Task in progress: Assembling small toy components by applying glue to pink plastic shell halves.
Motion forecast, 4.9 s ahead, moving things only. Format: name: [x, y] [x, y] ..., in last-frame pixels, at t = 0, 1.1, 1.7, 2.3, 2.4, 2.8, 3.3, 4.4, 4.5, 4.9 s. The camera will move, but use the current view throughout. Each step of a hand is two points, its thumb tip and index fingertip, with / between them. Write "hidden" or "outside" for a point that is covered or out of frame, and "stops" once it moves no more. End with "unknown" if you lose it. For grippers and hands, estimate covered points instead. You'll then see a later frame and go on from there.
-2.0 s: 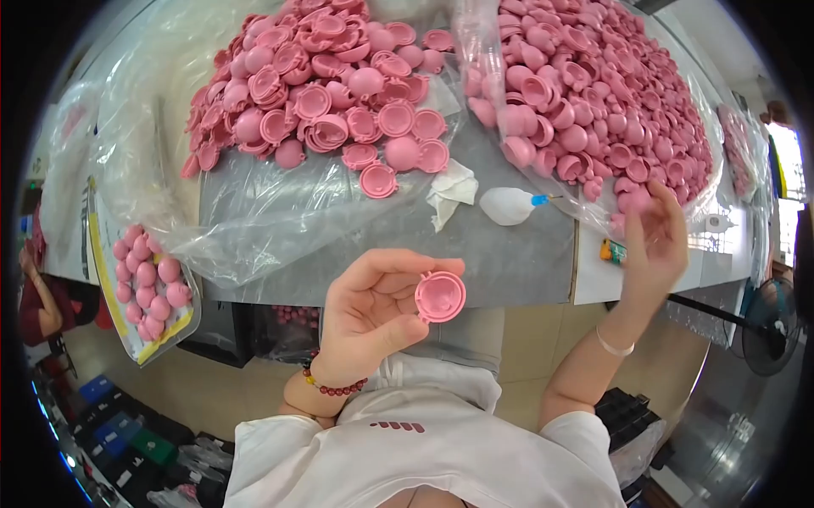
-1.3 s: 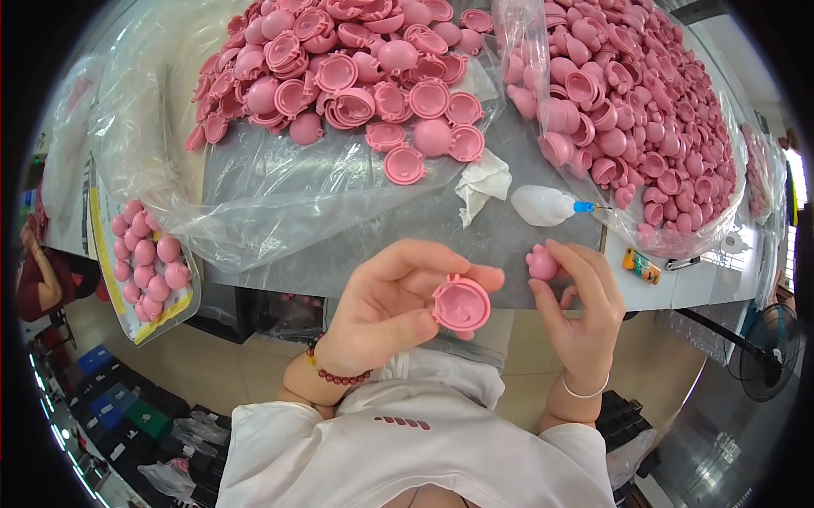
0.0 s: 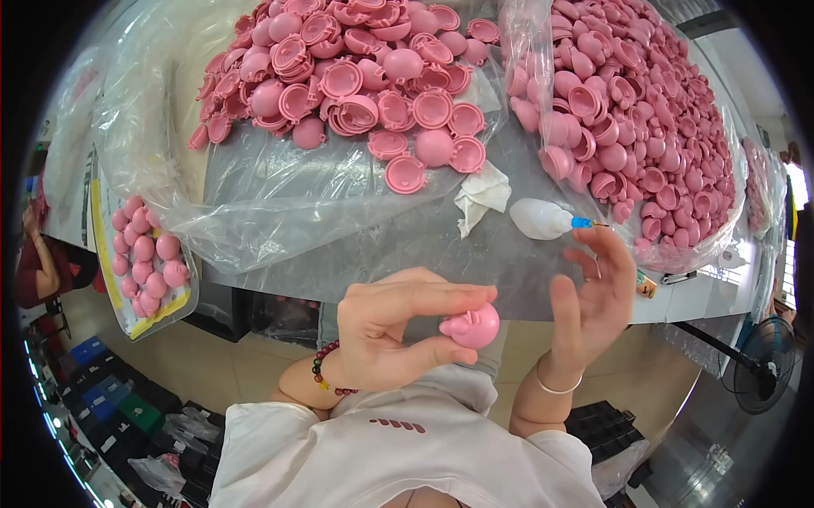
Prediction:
glue bottle with blue nozzle: [544, 218] [560, 270] [557, 272] [581, 335] [604, 323] [578, 384] [579, 380] [559, 218] [547, 212] [548, 213]
pink rimmed shell half: [468, 319] [161, 244] hidden hidden hidden hidden hidden hidden hidden hidden
pink domed shell half: [474, 330] [166, 246] hidden hidden hidden hidden hidden hidden hidden hidden
pink rimmed shell half: [406, 174] [406, 174] [418, 183] [445, 332] [477, 313] [484, 317] [484, 321] [462, 303] [459, 309] [465, 323]
left hand: [473, 368]/[475, 295] [220, 265]/[193, 235] [407, 194]/[407, 173] [469, 365]/[482, 304] [469, 355]/[480, 291] [468, 352]/[471, 285] [469, 352]/[469, 286] [430, 317]/[450, 251] [424, 321]/[448, 258] [440, 349]/[449, 293]
right hand: [559, 273]/[601, 231] [558, 284]/[559, 251] [552, 284]/[556, 250] [591, 355]/[595, 292] [602, 354]/[608, 289] [573, 444]/[565, 337] [576, 435]/[567, 325] [545, 239]/[578, 206] [536, 236]/[575, 201] [625, 221]/[643, 201]

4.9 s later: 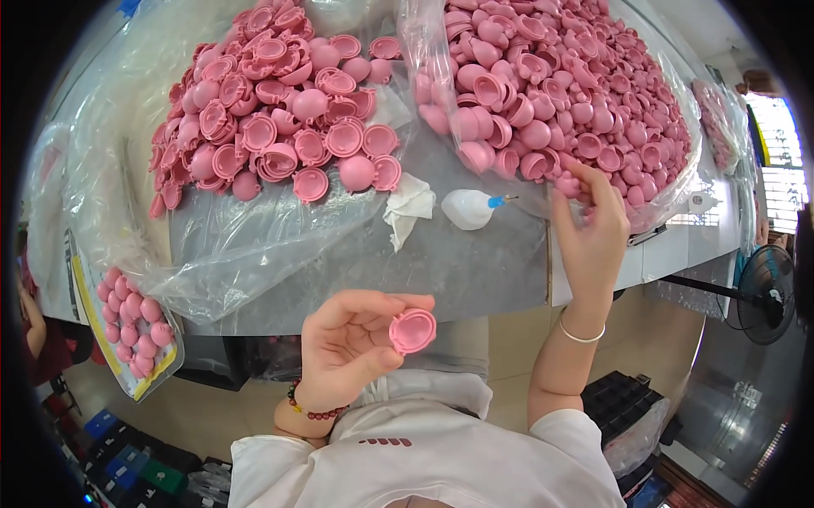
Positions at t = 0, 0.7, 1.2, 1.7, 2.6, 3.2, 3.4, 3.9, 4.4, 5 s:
glue bottle with blue nozzle: [469, 208] [469, 208] [469, 208] [469, 208] [471, 256] [467, 263] [462, 265] [439, 292] [394, 325] [542, 363]
pink rimmed shell half: [412, 330] [409, 316] [437, 325] [427, 327] [114, 310] hidden hidden hidden hidden hidden
pink domed shell half: [568, 183] [486, 271] [446, 321] [433, 335] [117, 316] hidden hidden hidden hidden hidden
pink rimmed shell half: hidden hidden hidden hidden hidden hidden [229, 209] [391, 305] [406, 311] [421, 317]
left hand: [396, 358]/[393, 305] [400, 345]/[392, 292] [424, 349]/[425, 308] [439, 369]/[423, 311] [138, 319]/[126, 299] [282, 191]/[284, 164] [248, 193]/[247, 174] [408, 326]/[375, 273] [350, 311]/[335, 262] [413, 347]/[400, 277]
right hand: [570, 195]/[584, 171] [496, 292]/[503, 260] [446, 330]/[453, 306] [501, 271]/[537, 221] [460, 282]/[471, 254] [458, 283]/[470, 254] [458, 285]/[469, 258] [458, 334]/[418, 294] [404, 356]/[406, 304] [549, 412]/[526, 313]

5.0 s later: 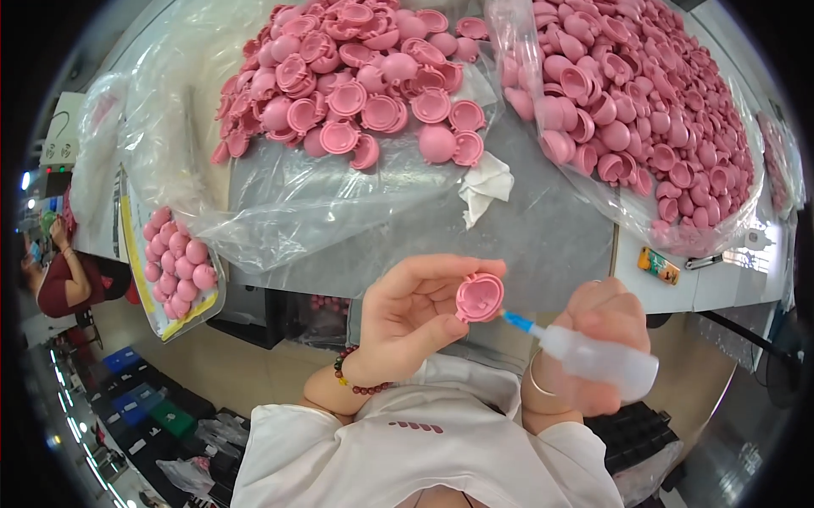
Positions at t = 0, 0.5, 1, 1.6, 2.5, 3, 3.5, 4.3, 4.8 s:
glue bottle with blue nozzle: [595, 359] [585, 363] [582, 349] [602, 248] [547, 198] [547, 198] [547, 198] [547, 198] [576, 249]
pink rimmed shell half: [480, 297] [487, 300] [481, 299] [467, 282] [471, 293] [489, 305] [494, 307] [467, 316] [445, 307]
pink domed shell half: hidden hidden hidden hidden [536, 267] [503, 307] [508, 309] [474, 324] [445, 302]
left hand: [467, 326]/[465, 254] [473, 330]/[472, 262] [473, 332]/[467, 269] [442, 302]/[455, 235] [455, 318]/[460, 250] [478, 326]/[486, 278] [483, 333]/[489, 285] [475, 358]/[480, 293] [408, 317]/[467, 297]
right hand: [587, 416]/[584, 310] [567, 426]/[567, 320] [578, 416]/[568, 302] [597, 274]/[608, 235] [549, 287]/[558, 250] [503, 321]/[514, 282] [503, 329]/[520, 284] [541, 236]/[585, 186] [564, 254]/[579, 227]

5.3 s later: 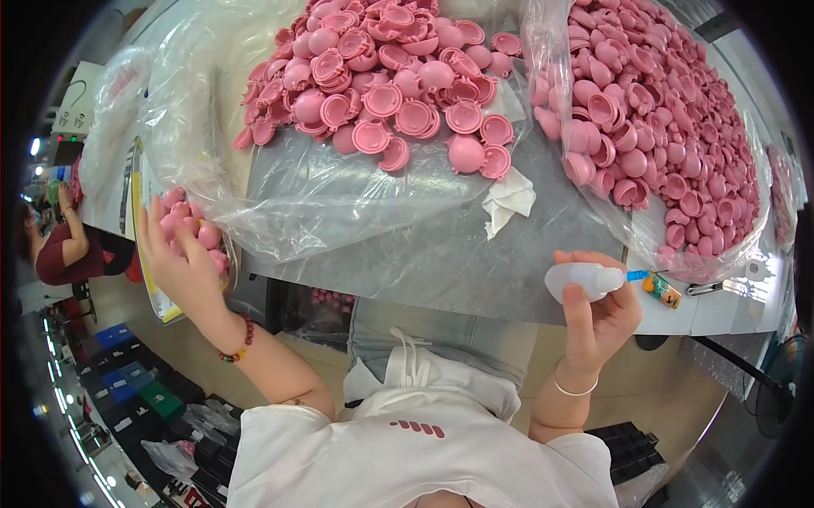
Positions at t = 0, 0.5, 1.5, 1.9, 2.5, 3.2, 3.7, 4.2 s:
glue bottle with blue nozzle: [585, 281] [587, 287] [613, 384] [599, 381] [606, 365] [590, 224] [570, 216] [570, 216]
pink rimmed shell half: [371, 136] [369, 142] [511, 318] [514, 317] [513, 320] [502, 305] [499, 328] [487, 319]
pink domed shell half: hidden hidden hidden hidden hidden hidden [675, 225] [590, 283]
left hand: [190, 209]/[173, 191] [364, 163]/[360, 154] [494, 348]/[506, 290] [501, 353]/[502, 289] [501, 356]/[503, 293] [479, 318]/[495, 264] [479, 348]/[494, 289] [462, 345]/[480, 285]
right hand: [565, 285]/[582, 263] [572, 292]/[586, 262] [606, 449]/[612, 339] [594, 447]/[584, 341] [602, 429]/[602, 323] [591, 243]/[610, 218] [678, 221]/[696, 205] [594, 296]/[620, 266]

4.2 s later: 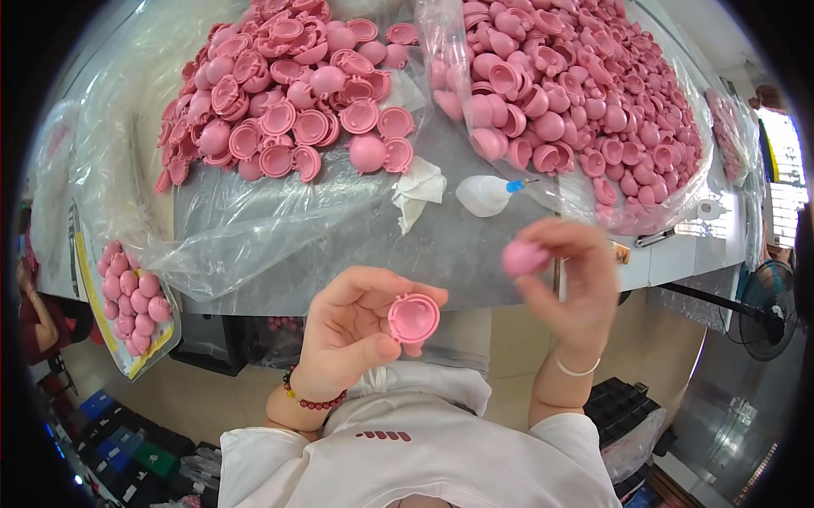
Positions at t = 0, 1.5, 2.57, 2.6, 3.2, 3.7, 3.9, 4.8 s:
glue bottle with blue nozzle: [486, 194] [486, 194] [518, 254] [514, 255] [531, 278] [524, 303] [565, 291] [527, 350]
pink rimmed shell half: [413, 317] [433, 315] [113, 287] [114, 288] hidden hidden hidden hidden
pink domed shell half: [524, 258] [439, 325] [117, 288] [118, 290] hidden hidden hidden hidden
pink rimmed shell half: [307, 163] [307, 163] [307, 163] [307, 163] [429, 261] [439, 327] [428, 307] [435, 310]
left hand: [392, 349]/[401, 284] [447, 370]/[432, 286] [116, 280]/[107, 267] [117, 277]/[109, 264] [395, 278]/[409, 258] [439, 363]/[438, 289] [427, 346]/[423, 272] [428, 348]/[421, 281]
right hand: [532, 270]/[552, 234] [465, 336]/[475, 329] [523, 266]/[524, 229] [518, 267]/[520, 230] [543, 295]/[514, 252] [551, 331]/[512, 269] [585, 326]/[568, 252] [552, 410]/[523, 308]

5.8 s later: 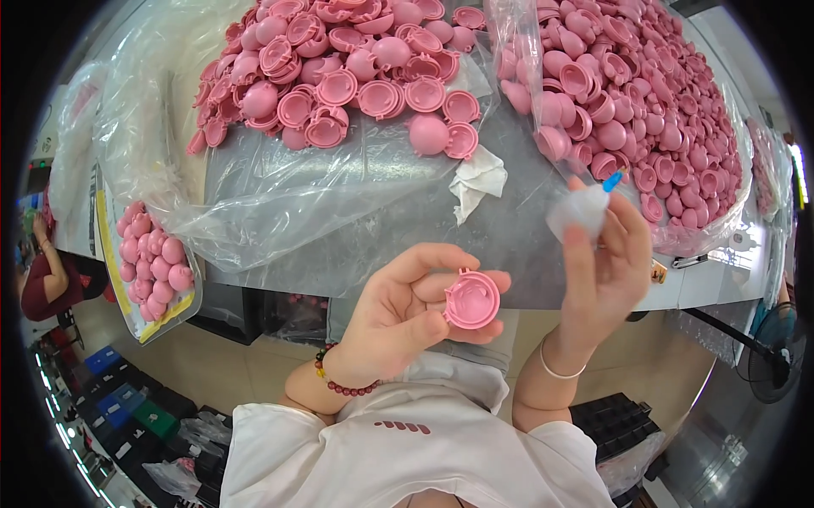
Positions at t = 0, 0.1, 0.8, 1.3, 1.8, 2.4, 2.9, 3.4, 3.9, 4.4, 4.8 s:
glue bottle with blue nozzle: [580, 212] [551, 196] [540, 195] [540, 195] [540, 195] [540, 195] [540, 195] [542, 204] [576, 250] [558, 252] [549, 319]
pink rimmed shell half: [472, 300] [473, 303] [463, 309] [470, 310] [466, 301] [477, 310] [473, 304] [442, 316] [133, 247] hidden hidden
pink domed shell half: hidden hidden [653, 205] [522, 280] [526, 255] [491, 310] [478, 317] [442, 312] [136, 249] hidden hidden
pink rimmed shell half: [327, 127] [327, 127] [327, 127] [327, 127] [327, 127] [327, 127] [327, 127] [327, 127] [327, 127] [315, 131] [466, 302]
left hand: [447, 320]/[464, 255] [445, 320]/[463, 256] [453, 345]/[454, 279] [460, 343]/[458, 268] [454, 334]/[453, 263] [467, 335]/[477, 285] [480, 354]/[476, 277] [412, 332]/[460, 279] [134, 243]/[128, 228] [341, 170]/[330, 145] [458, 315]/[466, 290]
right hand: [585, 235]/[609, 200] [553, 220]/[583, 188] [642, 213]/[654, 209] [515, 285]/[514, 259] [532, 276]/[544, 245] [488, 318]/[505, 292] [521, 327]/[552, 307] [532, 230]/[560, 195] [580, 260]/[576, 223] [554, 261]/[563, 233] [570, 343]/[527, 288]

